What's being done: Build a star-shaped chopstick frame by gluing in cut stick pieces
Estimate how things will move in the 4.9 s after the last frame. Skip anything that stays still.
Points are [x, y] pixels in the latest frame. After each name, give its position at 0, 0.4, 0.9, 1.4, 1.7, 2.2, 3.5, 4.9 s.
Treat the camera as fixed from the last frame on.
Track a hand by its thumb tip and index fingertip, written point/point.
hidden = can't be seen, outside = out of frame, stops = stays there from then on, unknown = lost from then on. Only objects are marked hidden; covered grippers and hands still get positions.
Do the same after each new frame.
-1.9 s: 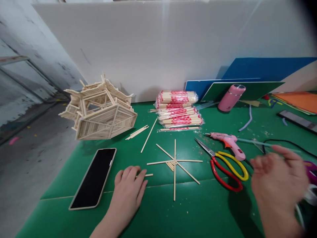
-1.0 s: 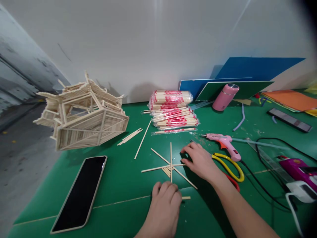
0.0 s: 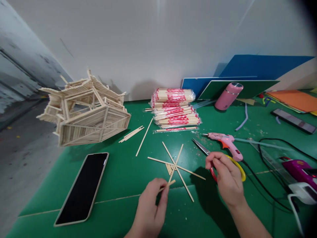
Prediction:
short wooden stick piece: [168, 185] [177, 182] [177, 205] [174, 197] [157, 174] [164, 164] [165, 171] [164, 165]
scissors with red and yellow handles: [212, 157] [212, 157] [212, 157] [212, 157] [213, 158] [213, 157] hidden [211, 164]
left hand: [167, 189]/[170, 191] [180, 183]/[176, 189] [181, 205]/[179, 213] [178, 196]/[176, 206] [159, 174]/[160, 179] [166, 163]/[167, 167] [169, 172]/[172, 172] [164, 167]/[167, 166]
right hand: [215, 159]/[209, 161] [185, 178]/[182, 174] [182, 198]/[179, 204] [199, 176]/[196, 185] [216, 166]/[215, 167] [226, 166]/[225, 161] unknown

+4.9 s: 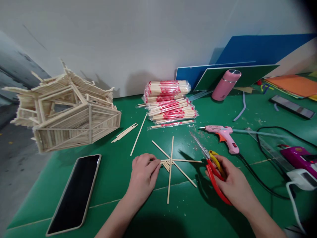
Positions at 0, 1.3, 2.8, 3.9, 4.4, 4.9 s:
short wooden stick piece: [159, 164] [165, 166] [164, 164] stops
scissors with red and yellow handles: [209, 158] [206, 161] [203, 162] [191, 162] [191, 159] [191, 158]
left hand: [159, 166]/[162, 164] [170, 168]/[171, 164] [166, 166]/[172, 165] stops
right hand: [207, 172]/[210, 158] [206, 175]/[208, 160] [206, 176]/[206, 161] [197, 175]/[196, 162] [196, 172]/[195, 160] [195, 173]/[195, 160]

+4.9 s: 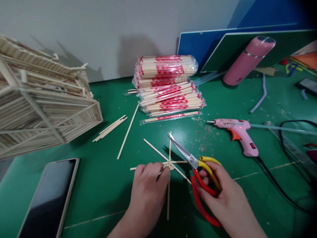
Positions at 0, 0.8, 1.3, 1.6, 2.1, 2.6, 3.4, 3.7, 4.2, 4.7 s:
short wooden stick piece: [163, 171] [162, 170] [163, 169] [163, 169] [164, 168] [165, 168] [163, 174] [166, 177] [167, 195] [170, 201]
scissors with red and yellow handles: [197, 166] [196, 166] [196, 166] [195, 166] [195, 166] [195, 166] [203, 166] [210, 188] [202, 196] [203, 200]
left hand: [164, 174]/[170, 174] [166, 173]/[170, 174] [167, 173]/[170, 173] [167, 173]/[170, 173] [168, 172]/[170, 172] [167, 172]/[170, 174] [166, 176]/[168, 176] [168, 178]/[166, 179] [170, 203]/[164, 197] [172, 206]/[169, 205]
right hand: [201, 184]/[200, 165] [202, 184]/[201, 165] [201, 184]/[200, 165] [203, 184]/[201, 165] [202, 183]/[200, 165] [203, 183]/[200, 165] [203, 184]/[204, 164] [207, 218]/[209, 180] [206, 231]/[206, 185] [205, 234]/[204, 193]

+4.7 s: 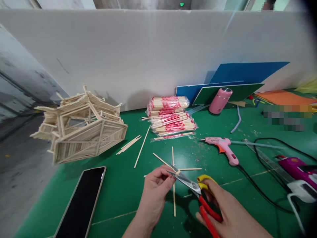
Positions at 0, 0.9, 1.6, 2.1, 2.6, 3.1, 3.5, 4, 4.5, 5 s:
short wooden stick piece: [175, 175] [181, 181] [182, 185] [178, 180] [179, 185] [179, 189] [179, 190] [177, 191] [172, 185] [197, 199]
scissors with red and yellow handles: [198, 190] [200, 197] [200, 198] [196, 194] [198, 197] [196, 198] [197, 202] [196, 204] [193, 199] [206, 207]
left hand: [177, 177]/[175, 178] [181, 183]/[179, 186] [184, 187]/[180, 187] [177, 185]/[182, 187] [179, 188]/[182, 190] [180, 190]/[182, 192] [181, 194]/[181, 198] [178, 194]/[177, 199] [170, 192]/[174, 201] [189, 204]/[197, 209]
right hand: [200, 212]/[199, 187] [202, 216]/[201, 202] [203, 215]/[203, 203] [196, 214]/[194, 194] [197, 218]/[195, 199] [196, 223]/[194, 196] [198, 227]/[191, 197] [197, 223]/[192, 204] [194, 217]/[191, 200] [201, 224]/[202, 203]

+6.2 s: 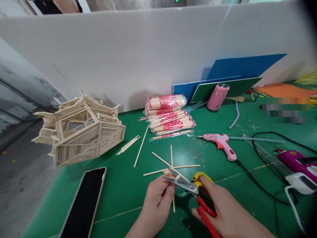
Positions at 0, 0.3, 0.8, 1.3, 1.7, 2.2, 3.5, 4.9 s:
short wooden stick piece: [175, 180] [176, 181] [177, 188] [172, 181] [175, 187] [176, 189] [178, 185] [178, 193]
scissors with red and yellow handles: [196, 190] [196, 192] [197, 197] [191, 192] [194, 194] [195, 198] [196, 192] [196, 200]
left hand: [174, 183]/[183, 186] [174, 184]/[181, 191] [178, 190]/[184, 198] [171, 189]/[177, 194] [174, 190]/[182, 195] [177, 192]/[183, 202] [177, 188]/[185, 193] [179, 196]/[180, 203]
right hand: [195, 211]/[194, 188] [195, 209]/[196, 198] [199, 216]/[200, 201] [192, 211]/[193, 192] [195, 217]/[192, 188] [199, 217]/[193, 198] [196, 215]/[195, 186] [201, 220]/[195, 202]

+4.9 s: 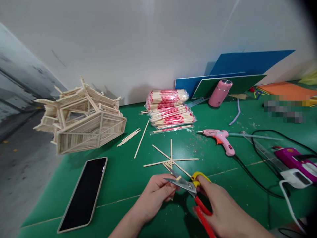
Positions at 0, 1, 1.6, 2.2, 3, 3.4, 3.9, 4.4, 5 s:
short wooden stick piece: [176, 181] [178, 183] [175, 172] [171, 169] hidden hidden hidden hidden [163, 169]
scissors with red and yellow handles: [193, 189] [196, 189] [192, 180] [185, 175] [194, 173] [195, 176] [193, 175] [192, 164] [198, 145]
left hand: [178, 184]/[178, 191] [181, 185]/[180, 196] [179, 180]/[181, 180] [175, 159]/[176, 171] [189, 161]/[187, 176] [189, 162]/[188, 178] [188, 162]/[187, 174] [174, 149]/[175, 161] [165, 168]/[163, 182]
right hand: [197, 207]/[192, 191] [201, 206]/[198, 192] [195, 194]/[196, 183] [189, 185]/[192, 169] [194, 187]/[196, 172] [194, 189]/[195, 175] [197, 186]/[194, 177] [199, 175]/[200, 165] [207, 153]/[205, 143]

